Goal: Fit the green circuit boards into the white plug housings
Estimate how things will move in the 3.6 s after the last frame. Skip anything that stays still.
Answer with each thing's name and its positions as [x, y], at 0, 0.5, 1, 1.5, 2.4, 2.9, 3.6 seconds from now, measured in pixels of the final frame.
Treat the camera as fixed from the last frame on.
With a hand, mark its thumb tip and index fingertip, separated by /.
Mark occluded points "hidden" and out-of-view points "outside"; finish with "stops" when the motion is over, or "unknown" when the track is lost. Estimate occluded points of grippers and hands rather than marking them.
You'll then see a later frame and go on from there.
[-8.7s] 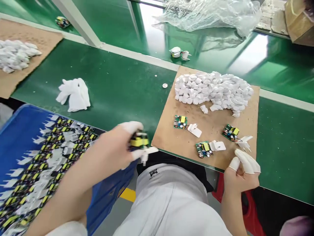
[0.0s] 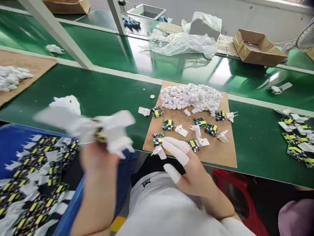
green circuit board with white plug: [96, 133] [167, 127] [160, 118] [188, 142] [187, 146] [165, 133] [144, 120]
green circuit board with white plug: hidden hidden [172, 123] [205, 154] [205, 150] [239, 133] [231, 124]
green circuit board with white plug: hidden [176, 138] [223, 150] [222, 148] stops
left hand: [117, 115]/[115, 122] [181, 124]/[177, 124] [174, 123]/[163, 123] [201, 156]/[187, 154] [177, 148]/[189, 141] unknown
right hand: [167, 162]/[162, 141] [177, 149]/[177, 140] [227, 150]/[239, 141] [204, 159]/[199, 151] [199, 153]/[200, 144] [230, 135]/[233, 125] [205, 135]/[200, 125]

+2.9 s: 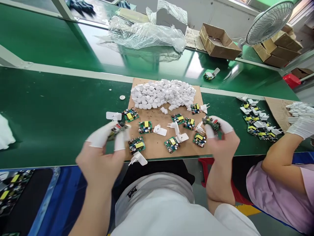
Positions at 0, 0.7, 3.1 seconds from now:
green circuit board with white plug: [141, 137] [114, 127] [114, 127]
green circuit board with white plug: [212, 124] [206, 116] [206, 116]
right hand: [205, 127]/[207, 117] [184, 130]/[178, 122] [155, 150]/[138, 136]

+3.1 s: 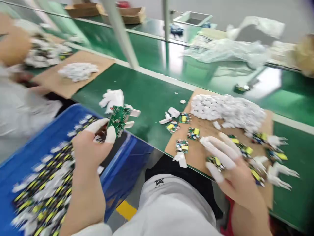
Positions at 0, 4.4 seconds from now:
green circuit board with white plug: [119, 120] [172, 136]
left hand: [110, 127]/[109, 120] [96, 163]/[93, 160]

